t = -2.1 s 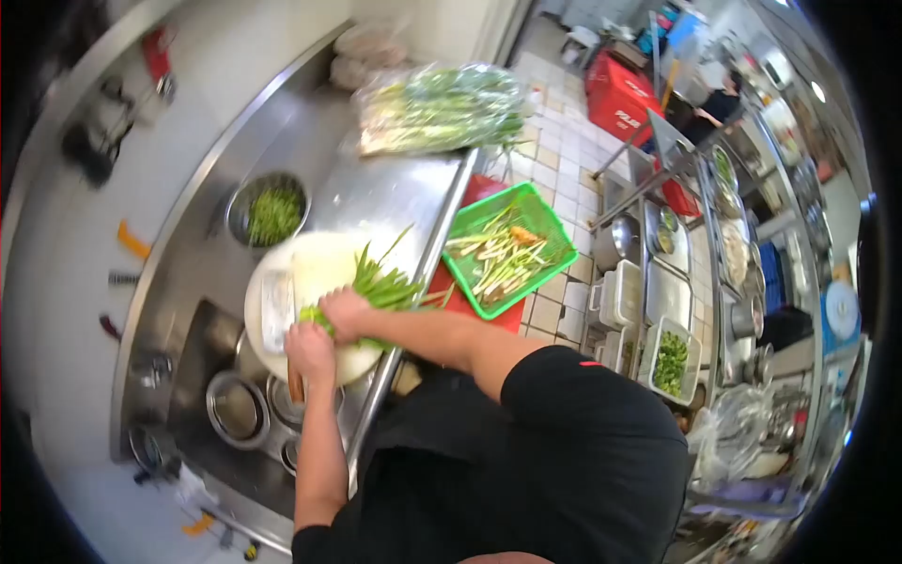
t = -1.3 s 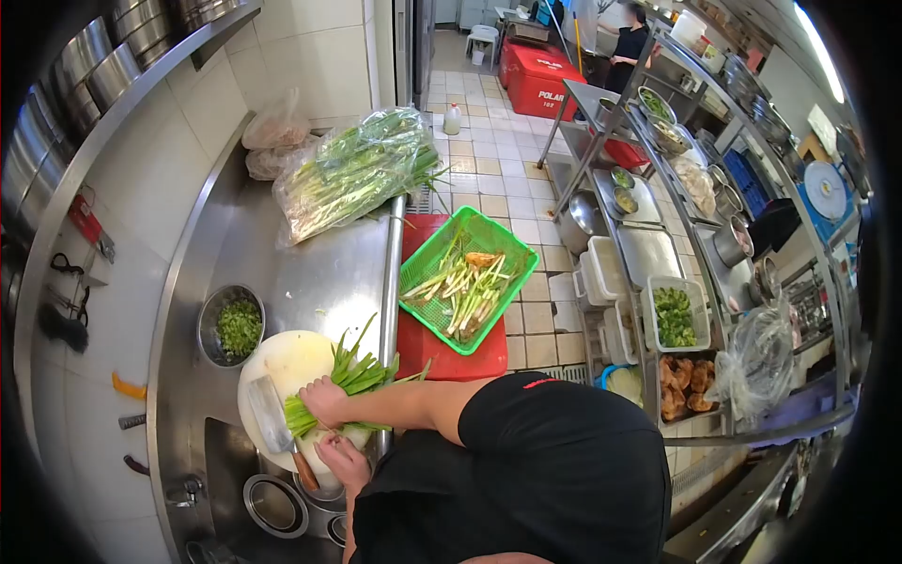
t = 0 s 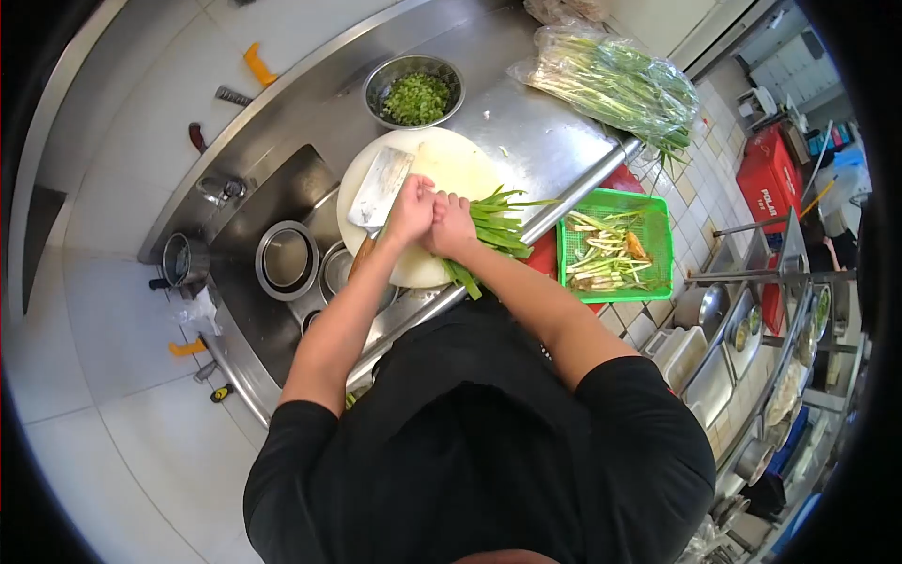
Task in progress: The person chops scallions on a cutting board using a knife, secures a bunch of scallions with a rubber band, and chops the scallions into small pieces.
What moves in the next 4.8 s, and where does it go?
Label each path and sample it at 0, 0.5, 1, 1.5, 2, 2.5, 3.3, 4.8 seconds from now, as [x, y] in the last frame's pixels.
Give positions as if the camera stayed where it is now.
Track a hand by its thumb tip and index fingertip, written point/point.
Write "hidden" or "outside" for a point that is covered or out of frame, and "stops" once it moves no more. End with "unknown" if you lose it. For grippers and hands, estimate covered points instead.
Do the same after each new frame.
cleaver with wooden handle: [379, 193] [379, 193] [379, 193] [379, 193] [373, 191] [390, 241] [389, 222] [409, 240]
bunch of green scallions: [482, 223] [470, 230] [462, 225] [470, 222] [473, 220] [478, 223] [465, 230] [486, 227]
left hand: [431, 192]/[430, 185] [427, 191]/[429, 182] [449, 235]/[446, 228] [382, 246]/[356, 224] [364, 230]/[352, 220] [379, 292]/[369, 289] [377, 270]/[370, 265] [397, 291]/[390, 278]
right hand: [425, 236]/[432, 207] [431, 249]/[452, 200] [439, 237]/[449, 205] [453, 249]/[467, 185] [427, 243]/[433, 187] [441, 242]/[450, 197] [446, 201]/[450, 180] [425, 228]/[423, 221]

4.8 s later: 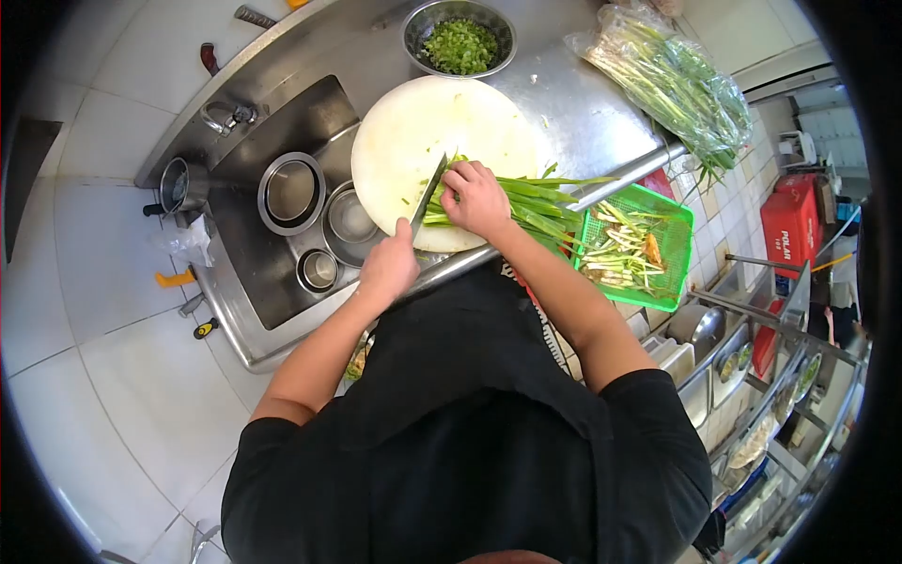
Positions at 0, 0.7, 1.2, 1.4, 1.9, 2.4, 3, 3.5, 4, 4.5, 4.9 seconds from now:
cleaver with wooden handle: [427, 196] [425, 161] [416, 198] [419, 202] [399, 173] [404, 185] [420, 175] [401, 185] [409, 189] [408, 201] [406, 206]
bunch of green scallions: [516, 202] [513, 203] [494, 208] [494, 208] [494, 208] [494, 208] [523, 194] [521, 175] stops
left hand: [405, 253]/[400, 237] [406, 213]/[397, 203] [398, 243]/[389, 235] [400, 246]/[392, 239] [382, 216]/[374, 207] [384, 224]/[378, 216] [398, 209]/[393, 198] [382, 218]/[376, 206] [391, 226]/[384, 214] [381, 247]/[372, 233] [381, 249]/[373, 236]
right hand: [448, 189]/[447, 181] [452, 184]/[452, 179] [464, 157]/[456, 156] [466, 149]/[465, 145] [469, 127]/[473, 128] [457, 142]/[463, 136] [475, 182]/[478, 160] [435, 214]/[436, 206] [429, 220]/[428, 217] [418, 207]/[416, 205] [415, 213]/[415, 210]

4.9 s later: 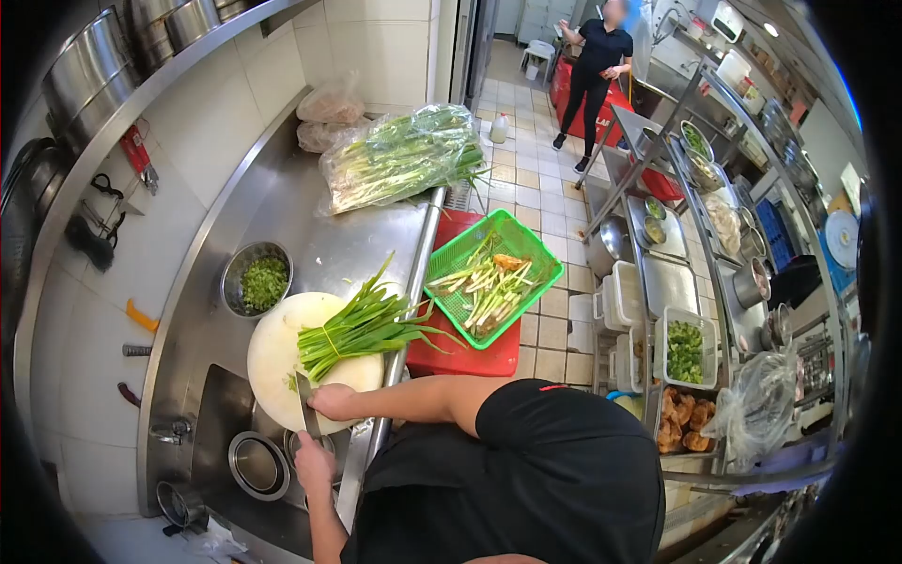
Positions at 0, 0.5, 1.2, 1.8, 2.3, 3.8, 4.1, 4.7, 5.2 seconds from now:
cleaver with wooden handle: [307, 407] [310, 406] [318, 409] [317, 412] [320, 417] [274, 434] [330, 412] [303, 399] [307, 393]
bunch of green scallions: [358, 329] [358, 329] [358, 329] [358, 329] [358, 329] [345, 330] [351, 309] [358, 354] [368, 345]
left hand: [317, 444]/[307, 441] [322, 444]/[312, 442] [332, 446]/[320, 443] [337, 458]/[330, 453] [343, 464]/[336, 457] [278, 473]/[268, 477] [327, 443]/[324, 440] [321, 437]/[311, 430] [326, 434]/[318, 429]
right hand: [323, 409]/[323, 407] [326, 409]/[328, 408] [333, 406]/[329, 403] [339, 402]/[331, 402] [338, 402]/[337, 400] [324, 367]/[284, 317] [326, 344]/[306, 301] [316, 374]/[308, 362] [323, 381]/[320, 377]

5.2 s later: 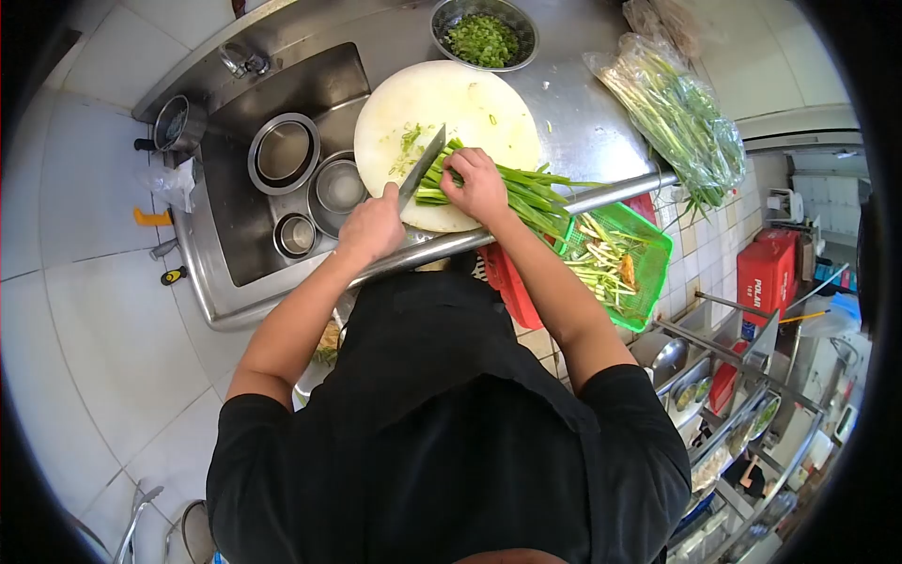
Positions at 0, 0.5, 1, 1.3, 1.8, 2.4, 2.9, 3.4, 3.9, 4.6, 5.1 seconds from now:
cleaver with wooden handle: [421, 165] [422, 167] [423, 168] [422, 167] [424, 166] [431, 159] [433, 157] [438, 145] [429, 170] stops
left hand: [391, 216]/[389, 202] [397, 210]/[388, 202] [396, 209]/[387, 201] [396, 210]/[387, 201] [395, 212]/[389, 201] [399, 207]/[391, 196] [398, 209]/[396, 193] [410, 187]/[405, 175] [397, 227]/[393, 209] [400, 215]/[395, 196] [401, 218]/[397, 199]

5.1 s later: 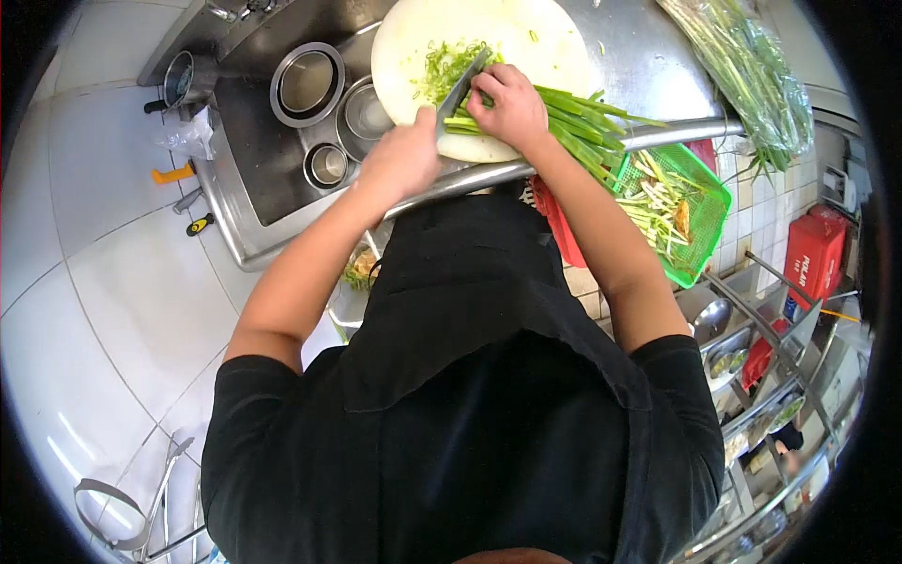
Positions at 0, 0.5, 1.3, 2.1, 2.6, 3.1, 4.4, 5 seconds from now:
cleaver with wooden handle: [461, 86] [468, 73] [462, 94] [477, 77] [480, 67] [483, 72] [473, 86] [488, 76]
left hand: [426, 148]/[421, 126] [433, 129]/[425, 115] [436, 147]/[427, 132] [439, 147]/[437, 124] [448, 123]/[435, 111] [446, 140]/[444, 119] [444, 141]/[435, 128] [458, 131]/[448, 118]

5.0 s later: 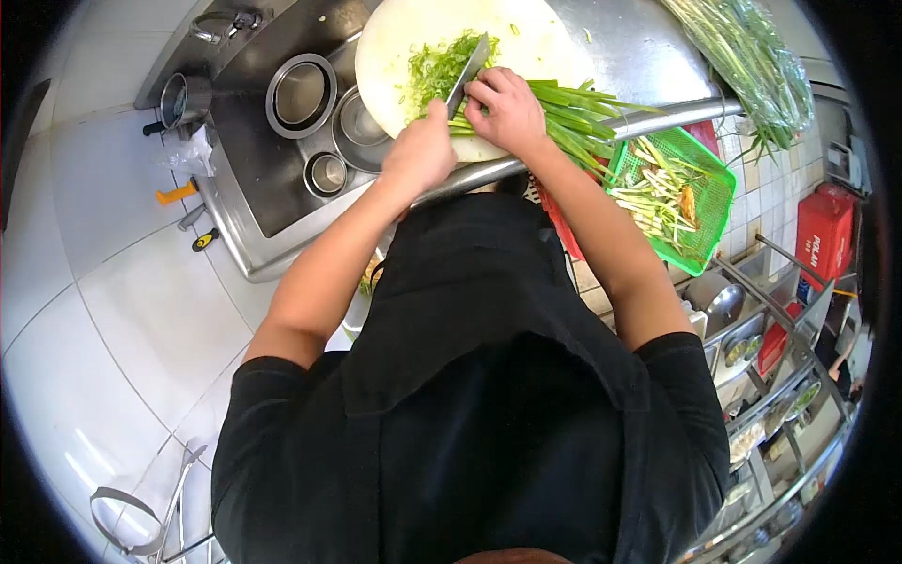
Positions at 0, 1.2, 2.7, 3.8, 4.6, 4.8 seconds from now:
cleaver with wooden handle: [468, 75] [462, 86] [463, 95] [412, 27] [397, 43] [408, 58]
bunch of green scallions: [554, 114] [556, 113] [558, 116] [557, 92] stops
left hand: [442, 133]/[432, 120] [436, 142]/[425, 131] [434, 163]/[428, 137] [392, 86]/[377, 66] [355, 102]/[341, 71] [341, 107]/[333, 75]
right hand: [473, 100]/[469, 91] [475, 99]/[475, 93] [479, 99]/[478, 92] [482, 119]/[485, 87] [412, 113]/[376, 53] [392, 120]/[337, 69]

